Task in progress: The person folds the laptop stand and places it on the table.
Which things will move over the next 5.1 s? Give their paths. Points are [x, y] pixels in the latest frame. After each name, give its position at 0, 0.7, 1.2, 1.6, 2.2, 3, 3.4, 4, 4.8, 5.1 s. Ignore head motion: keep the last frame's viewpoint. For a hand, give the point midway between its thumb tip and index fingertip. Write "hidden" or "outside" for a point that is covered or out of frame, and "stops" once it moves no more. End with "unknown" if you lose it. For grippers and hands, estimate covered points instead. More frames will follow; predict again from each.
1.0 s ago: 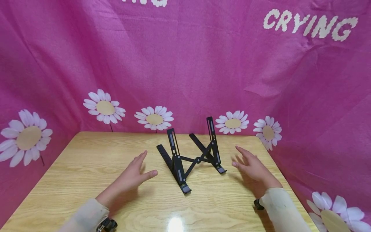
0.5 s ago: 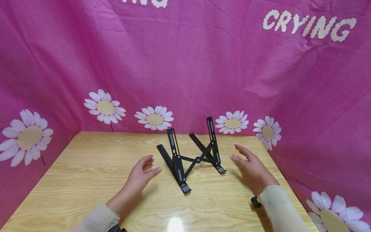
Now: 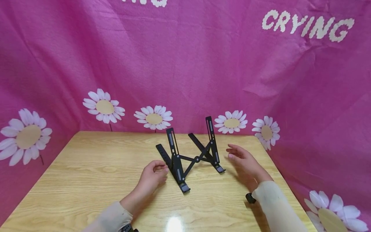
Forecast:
left hand: [170, 164] [180, 164] [181, 164] [181, 164] [178, 163] [173, 161] stops
right hand: [228, 148] [221, 146] [217, 148] [217, 149] [217, 154] [216, 159] [215, 159] [214, 159] [210, 160] [208, 160]

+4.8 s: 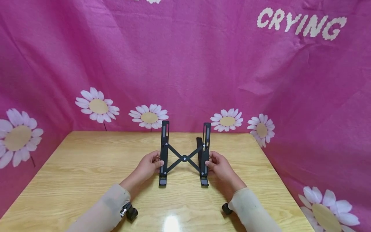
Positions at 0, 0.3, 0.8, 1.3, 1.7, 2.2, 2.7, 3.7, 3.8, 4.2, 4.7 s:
left hand: [167, 158] [168, 159] [171, 160] [171, 160] [172, 159] [174, 161] [176, 161] [177, 160] [177, 160] stops
right hand: [206, 158] [204, 158] [203, 159] [203, 158] [202, 158] [197, 159] [194, 160] [189, 160] stops

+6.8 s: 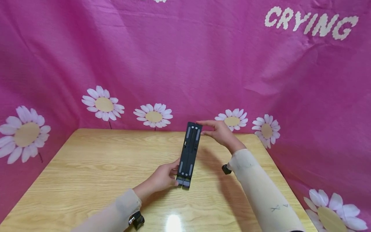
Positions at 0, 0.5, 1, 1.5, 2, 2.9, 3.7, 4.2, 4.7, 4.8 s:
left hand: [183, 167] [183, 172] [179, 169] [184, 172] [181, 169] [173, 166] [180, 152] [201, 133] [205, 132] [205, 132]
right hand: [200, 128] [199, 128] [204, 130] [202, 129] [205, 130] [201, 131] [210, 140] [217, 154] stops

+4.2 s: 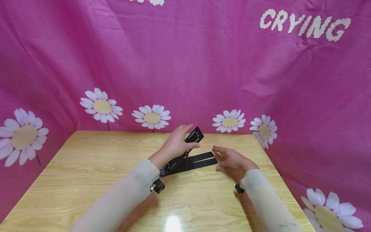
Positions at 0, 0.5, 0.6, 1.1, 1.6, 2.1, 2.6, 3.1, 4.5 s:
right hand: [215, 155] [213, 154] [213, 153] [213, 157] [213, 162] [212, 165] [211, 169] [209, 173] [205, 178]

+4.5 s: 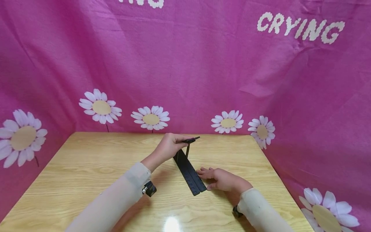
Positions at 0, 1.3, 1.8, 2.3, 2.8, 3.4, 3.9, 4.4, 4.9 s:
left hand: [193, 140] [192, 140] [190, 140] [189, 139] [185, 138] [178, 144] [180, 151] [180, 155] [179, 159]
right hand: [204, 179] [196, 178] [193, 178] [191, 178] [192, 174] [195, 161] [193, 153] [188, 154] [188, 158]

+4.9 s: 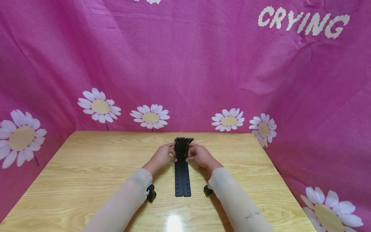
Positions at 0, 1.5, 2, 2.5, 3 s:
left hand: [179, 158] [180, 144] [181, 147] [181, 153] [181, 160]
right hand: [188, 157] [187, 147] [187, 149] [187, 154] [187, 159]

